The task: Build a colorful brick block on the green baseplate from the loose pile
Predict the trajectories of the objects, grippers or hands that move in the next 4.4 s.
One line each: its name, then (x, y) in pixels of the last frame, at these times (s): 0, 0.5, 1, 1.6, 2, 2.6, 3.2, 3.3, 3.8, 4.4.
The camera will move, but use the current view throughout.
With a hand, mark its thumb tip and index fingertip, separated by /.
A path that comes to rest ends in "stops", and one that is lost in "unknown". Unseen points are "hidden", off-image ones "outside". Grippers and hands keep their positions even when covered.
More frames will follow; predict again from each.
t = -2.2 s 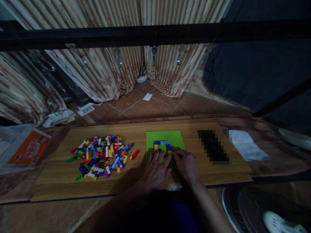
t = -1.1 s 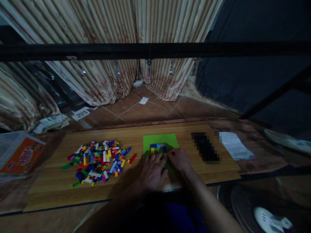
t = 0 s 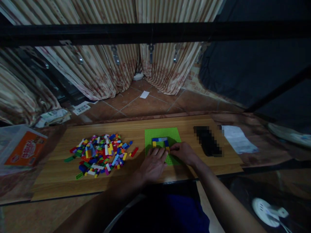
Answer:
left hand: (167, 164)/(169, 153) (165, 165)/(168, 153) (143, 178)/(146, 164) (145, 177)/(149, 161) (147, 177)/(147, 163) (145, 162)/(148, 159) (151, 142)/(153, 137) (150, 143)/(154, 139) (153, 143)/(156, 142) (153, 143)/(156, 143)
right hand: (172, 152)/(169, 152) (173, 149)/(170, 149) (181, 160)/(181, 153) (180, 159)/(180, 152) (180, 159)/(181, 152) (175, 140)/(173, 137) (161, 141)/(158, 140) (160, 141)/(158, 141) stops

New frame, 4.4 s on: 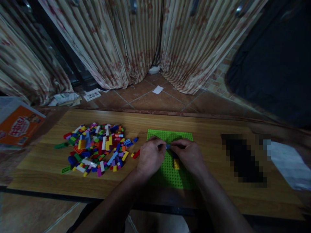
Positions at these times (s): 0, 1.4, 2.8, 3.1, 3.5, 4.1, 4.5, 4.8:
left hand: (163, 145)/(168, 146) (162, 148)/(163, 140) (162, 168)/(175, 145) (166, 166)/(174, 143) (166, 165)/(174, 143) (162, 157)/(167, 133) (153, 167)/(166, 142) (154, 162)/(165, 138)
right hand: (171, 146)/(170, 145) (187, 130)/(182, 134) (181, 131)/(179, 135) (180, 131)/(178, 135) (179, 131)/(177, 136) (180, 132)/(177, 135) (178, 136)/(174, 140) (177, 135)/(174, 137)

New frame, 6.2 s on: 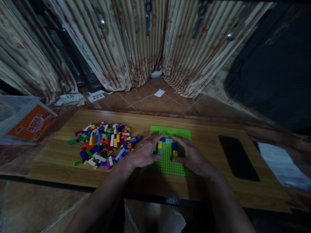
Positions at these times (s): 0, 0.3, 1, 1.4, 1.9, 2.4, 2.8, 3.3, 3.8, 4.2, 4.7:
left hand: (160, 158)/(165, 136) (160, 158)/(165, 134) (161, 159)/(166, 137) (164, 162)/(166, 138) (165, 166)/(168, 139) (165, 166)/(167, 140) (164, 166)/(167, 140) (165, 160)/(169, 141) (164, 155)/(169, 137) (164, 155)/(169, 138) (164, 156)/(168, 140)
right hand: (173, 159)/(171, 138) (177, 157)/(176, 137) (180, 145)/(177, 137) (179, 150)/(182, 147) (172, 154)/(179, 148) (173, 155)/(177, 148) (173, 155)/(177, 149) (185, 150)/(183, 147) (174, 148)/(177, 144) (173, 148)/(175, 145) (173, 149)/(174, 144)

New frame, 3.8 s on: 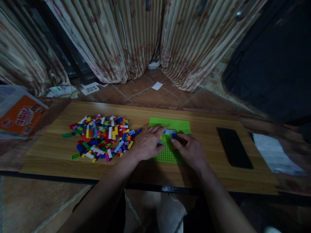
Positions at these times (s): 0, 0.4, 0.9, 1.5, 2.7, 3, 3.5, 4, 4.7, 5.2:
small orange brick: hidden hidden hidden hidden hidden (129, 140) (137, 132) (140, 131) hidden hidden
left hand: (164, 146)/(168, 128) (164, 147)/(168, 130) (163, 147)/(167, 132) (164, 142)/(167, 125) (104, 105)/(108, 103) (104, 106)/(108, 103) (123, 115)/(125, 114) (139, 129)/(142, 131) (118, 132)/(122, 133) (96, 134)/(88, 136)
right hand: (173, 140)/(176, 136) (172, 140)/(174, 136) (173, 140)/(173, 136) (189, 131)/(185, 131) (132, 144)/(126, 135) (129, 142)/(125, 139) (137, 136)/(136, 130) (142, 133)/(140, 129) (134, 141)/(131, 140) (137, 139)/(131, 140)

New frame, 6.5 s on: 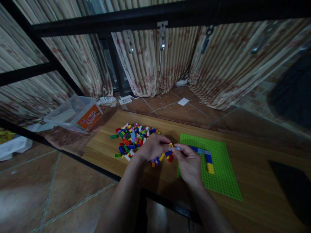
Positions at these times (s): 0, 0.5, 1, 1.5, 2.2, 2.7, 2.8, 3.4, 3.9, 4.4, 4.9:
long light blue brick: (175, 149) (166, 148) (171, 135) stops
dark blue brick: hidden hidden hidden hidden (185, 150) (160, 132) (159, 133) (185, 149) (202, 166) (196, 164) (195, 164)
red brick: hidden hidden hidden hidden (194, 150) (178, 159) (173, 159) hidden hidden hidden (161, 169)
left hand: (171, 148)/(172, 148) (155, 141)/(154, 140) (122, 154)/(121, 144) (123, 148)/(120, 141) (192, 160)/(193, 145) (169, 137)/(165, 132) (168, 137)/(163, 131) (193, 155)/(191, 149) (190, 155)/(193, 153) (193, 160)/(194, 159) (194, 161)/(193, 157)
right hand: (173, 148)/(173, 146) (165, 151)/(168, 143) (169, 153)/(166, 149) (172, 153)/(168, 150) (193, 151)/(189, 149) (180, 153)/(179, 148) (174, 154)/(174, 149) (191, 156)/(187, 150) (208, 170)/(202, 166) (202, 168)/(197, 166) (201, 166)/(196, 165)

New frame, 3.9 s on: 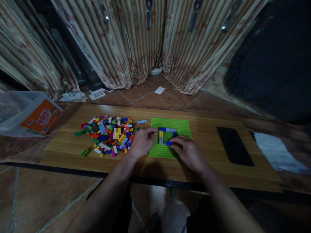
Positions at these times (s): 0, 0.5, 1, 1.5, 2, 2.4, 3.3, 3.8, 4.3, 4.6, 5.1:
left hand: (157, 135)/(161, 134) (160, 140)/(162, 138) (163, 141)/(161, 138) (162, 141)/(161, 137) (162, 141)/(161, 137) (164, 144)/(167, 138) (176, 157)/(169, 142) (177, 162)/(170, 143) (149, 129)/(148, 120) (126, 118)/(126, 114) (65, 123)/(69, 120)
right hand: (172, 145)/(168, 143) (168, 145)/(164, 144) (167, 143)/(164, 143) (167, 145)/(164, 144) (168, 144)/(165, 142) (191, 131)/(188, 130) (183, 134)/(179, 133) (183, 133)/(179, 133) (187, 130)/(184, 128) (184, 130)/(182, 129) (157, 132)/(155, 130)

